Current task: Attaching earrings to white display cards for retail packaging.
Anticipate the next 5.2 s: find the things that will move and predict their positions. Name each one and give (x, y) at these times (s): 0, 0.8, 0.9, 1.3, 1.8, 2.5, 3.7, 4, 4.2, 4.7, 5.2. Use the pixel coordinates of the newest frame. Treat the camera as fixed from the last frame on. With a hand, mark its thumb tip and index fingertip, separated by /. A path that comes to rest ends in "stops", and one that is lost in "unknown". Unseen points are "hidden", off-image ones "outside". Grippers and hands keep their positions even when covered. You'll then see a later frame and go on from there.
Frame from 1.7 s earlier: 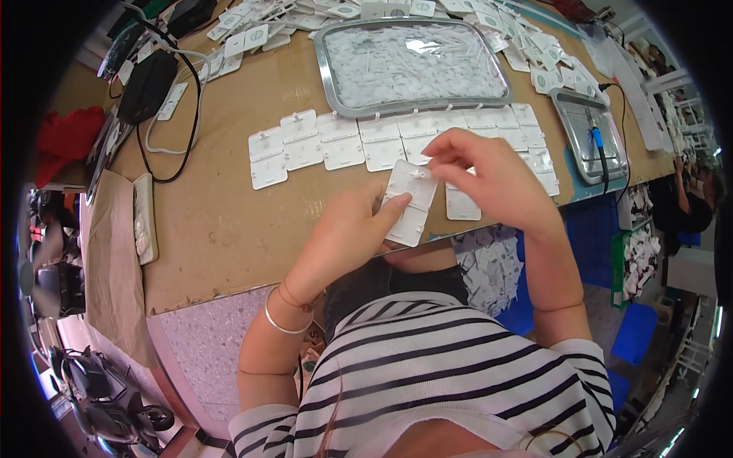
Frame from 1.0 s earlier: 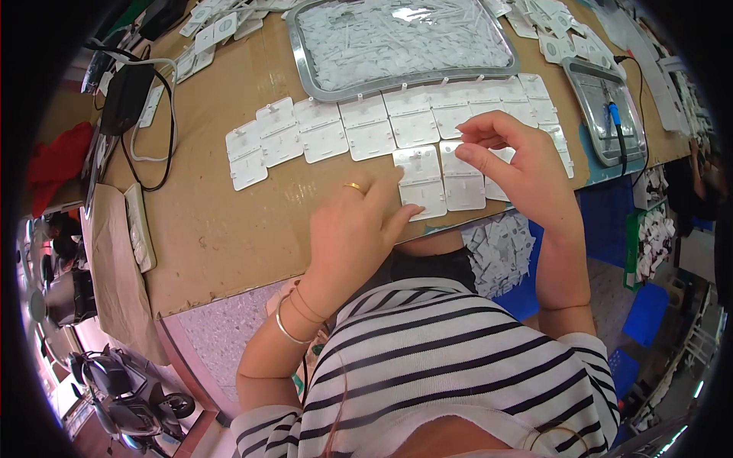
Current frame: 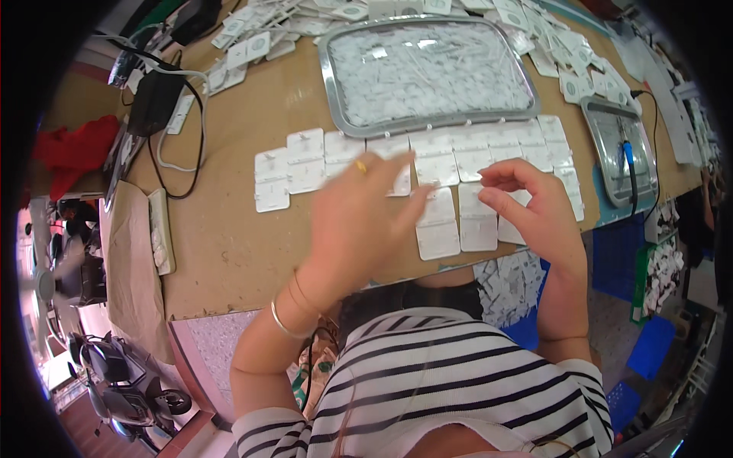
white display card: hidden (332, 13) (320, 2) (301, 81) (352, 123) (363, 127) (334, 134) (310, 126) (315, 127) (315, 134) (314, 133)
small white plastic clip: hidden hidden hidden hidden hidden hidden hidden hidden hidden (410, 58) (428, 60)
left hand: (416, 183)/(401, 156) (324, 9)/(311, 0) (306, 5)/(300, 2) (306, 85)/(310, 80) (353, 134)/(348, 123) (350, 136)/(360, 126) (331, 134)/(336, 135) (297, 121)/(311, 125) (301, 121)/(315, 125) (317, 125)/(328, 125) (317, 127)/(328, 122)
right hand: (486, 197)/(485, 178) (437, 82)/(443, 76) (425, 73)/(433, 69) (420, 70)/(423, 67) (407, 100)/(405, 89) (389, 132)/(391, 123) (394, 94)/(395, 95) (401, 59)/(400, 52) (411, 61)/(410, 56) (427, 54)/(413, 52) (455, 59)/(428, 60)

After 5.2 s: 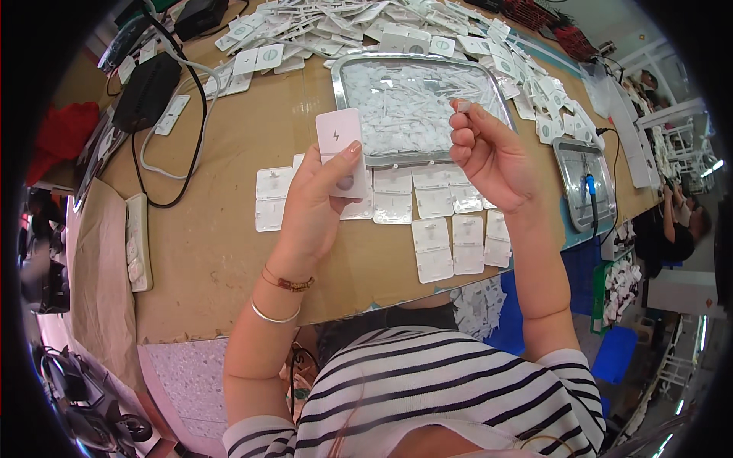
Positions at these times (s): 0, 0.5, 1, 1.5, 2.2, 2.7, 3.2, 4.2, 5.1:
white display card: (341, 153) (361, 169) (378, 169) (391, 181) (392, 255) stops
white display card: (258, 58) (258, 58) (258, 58) (258, 58) (258, 58) hidden hidden (291, 132) (364, 158)
small white plastic clip: (455, 104) (408, 156) (405, 152) (406, 152) hidden hidden hidden hidden hidden
left hand: (351, 148)/(350, 145) (351, 159)/(397, 153) (356, 151)/(402, 161) (371, 160)/(413, 201) (392, 258)/(360, 275) (282, 60)/(267, 44) (288, 68)/(273, 64) (290, 107)/(298, 118) (373, 175)/(373, 158)
right hand: (478, 108)/(454, 104) (424, 150)/(416, 137) (412, 160)/(411, 150) (400, 163)/(414, 146) (440, 195)/(438, 189) (460, 188)/(458, 183) (388, 101)/(394, 99) (386, 95)/(386, 91) (385, 167)/(382, 158)

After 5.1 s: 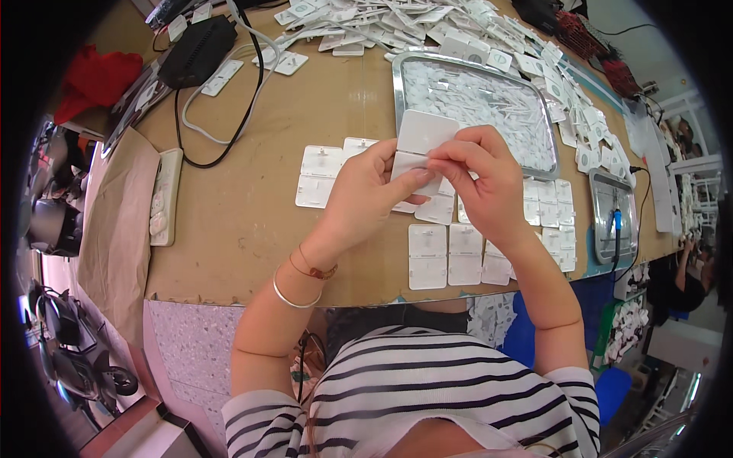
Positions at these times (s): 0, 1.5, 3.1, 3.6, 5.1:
white display card: (421, 152) (368, 121) (423, 162) (418, 204) (388, 250)
white display card: (283, 61) (283, 61) (283, 61) (283, 61) (315, 71)
small white plastic clip: hidden hidden (445, 137) (429, 177) hidden
left hand: (427, 170)/(426, 154) (352, 120)/(377, 127) (409, 158)/(432, 172) (398, 206)/(405, 210) (315, 87)/(321, 69)
right hand: (438, 165)/(438, 156) (442, 91)/(443, 88) (438, 150)/(448, 141) (430, 227)/(433, 214) (475, 111)/(477, 108)

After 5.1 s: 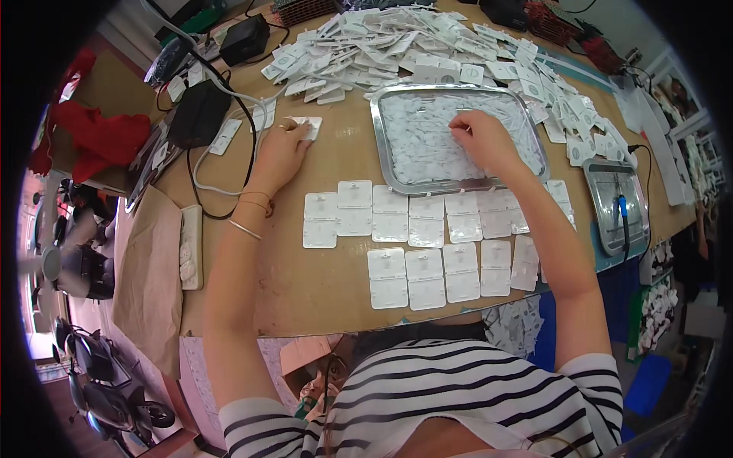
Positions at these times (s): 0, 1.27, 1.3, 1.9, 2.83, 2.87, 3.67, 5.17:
white display card: (300, 127) (407, 180) (405, 180) (408, 186) (351, 170) (352, 170) (377, 183) (401, 191)
small white plastic clip: hidden hidden hidden hidden hidden hidden (411, 152) (415, 169)
left hand: (307, 139)/(308, 121) (405, 187)/(407, 173) (404, 186)/(407, 173) (395, 194)/(398, 181) (351, 166)/(356, 165) (353, 165)/(358, 165) (384, 184)/(405, 174) (406, 204)/(415, 194)
right hand: (455, 133)/(457, 129) (431, 188)/(432, 178) (430, 189)/(432, 177) (423, 185)/(429, 196) (421, 106)/(421, 99) (423, 103)/(423, 96) (424, 155)/(418, 143) (410, 181)/(422, 164)

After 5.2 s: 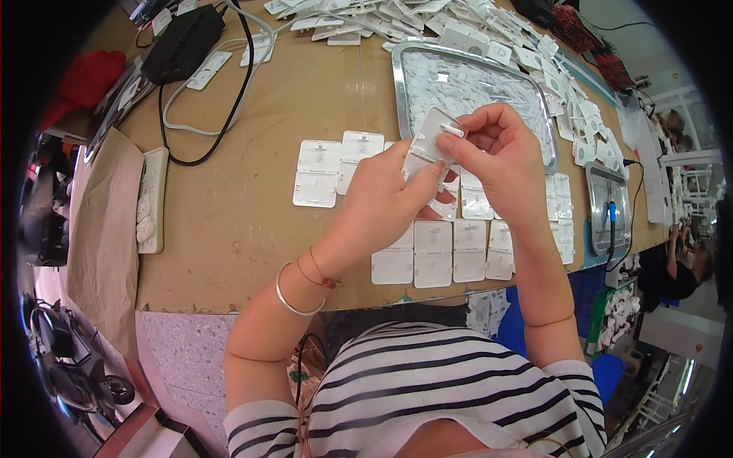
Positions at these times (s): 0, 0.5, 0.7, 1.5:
white display card: (429, 151) (370, 217) (338, 250) (345, 250)
white display card: (208, 70) (208, 70) (208, 70) (187, 49)
left hand: (440, 167)/(443, 158) (365, 227)/(353, 233) (339, 246)/(318, 265) (185, 57)/(175, 52)
right hand: (445, 142)/(459, 127) (433, 192)/(428, 168) (435, 184)/(429, 162) (486, 130)/(485, 118)

